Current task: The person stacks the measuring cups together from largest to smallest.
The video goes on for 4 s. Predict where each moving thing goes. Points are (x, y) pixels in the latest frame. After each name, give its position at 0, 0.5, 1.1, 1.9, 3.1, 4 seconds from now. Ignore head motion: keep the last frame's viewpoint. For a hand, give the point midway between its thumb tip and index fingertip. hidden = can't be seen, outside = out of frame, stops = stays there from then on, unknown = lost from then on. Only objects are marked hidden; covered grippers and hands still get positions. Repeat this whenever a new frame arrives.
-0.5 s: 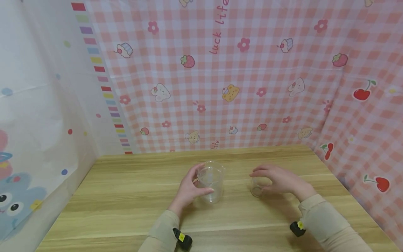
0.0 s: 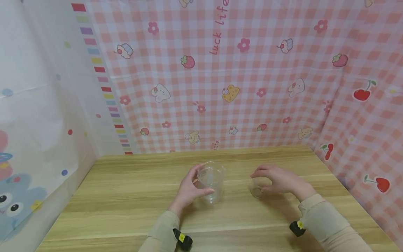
medium clear measuring cup: (259, 185) (258, 185) (255, 185) (253, 183) (247, 170) (234, 165)
right hand: (253, 180) (253, 180) (250, 178) (250, 176) (242, 166) (231, 160)

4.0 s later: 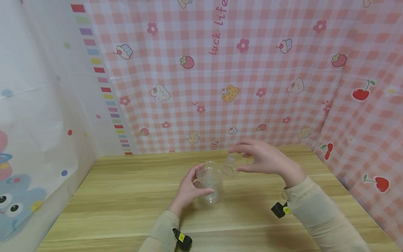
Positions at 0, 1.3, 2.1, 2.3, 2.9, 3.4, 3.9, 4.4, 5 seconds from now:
medium clear measuring cup: (234, 165) (216, 169) (211, 173) (210, 174) (208, 176) (207, 178) (207, 179) stops
right hand: (231, 160) (214, 163) (210, 168) (208, 170) (206, 172) (205, 173) (205, 174) stops

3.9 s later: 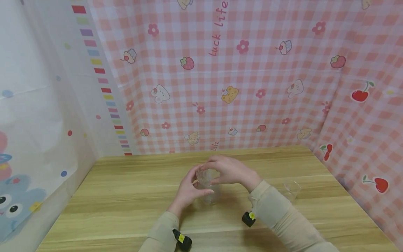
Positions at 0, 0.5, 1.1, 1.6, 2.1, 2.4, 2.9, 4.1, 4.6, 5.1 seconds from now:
medium clear measuring cup: (207, 179) (207, 180) (207, 182) (207, 182) (207, 183) (207, 183) (207, 184) (208, 184) (208, 185) (210, 189)

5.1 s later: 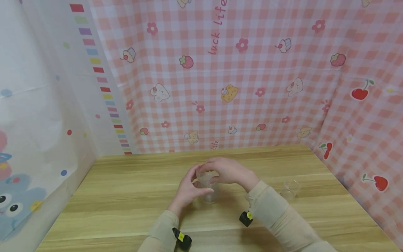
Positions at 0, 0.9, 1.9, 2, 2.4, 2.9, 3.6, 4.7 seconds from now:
right hand: (204, 175) (209, 167) (222, 164) (223, 165) (227, 166) (233, 167) (245, 170) (270, 176)

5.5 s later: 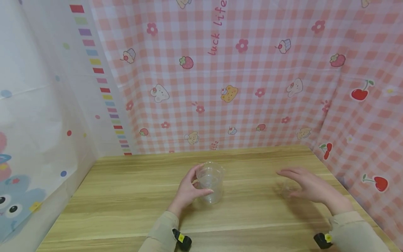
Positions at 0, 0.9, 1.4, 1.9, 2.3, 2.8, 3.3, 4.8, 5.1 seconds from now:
small clear measuring cup: (290, 190) (290, 190) (290, 190) (289, 190) (289, 189) (289, 190) (287, 190) (271, 189) (267, 188)
right hand: (278, 181) (280, 183) (280, 184) (279, 184) (280, 185) (281, 185) (279, 185) (265, 182) (262, 182)

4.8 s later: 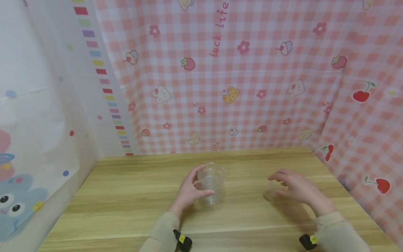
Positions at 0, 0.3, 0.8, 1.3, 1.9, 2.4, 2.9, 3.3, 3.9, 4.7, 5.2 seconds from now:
small clear measuring cup: (273, 190) (269, 189) (263, 187) (257, 182) (250, 177) (244, 172) (239, 167) (231, 166) (220, 168) (212, 173) (211, 176)
right hand: (266, 183) (264, 183) (258, 180) (252, 177) (245, 172) (241, 168) (235, 164) (228, 162) (218, 164) (211, 170) (209, 172)

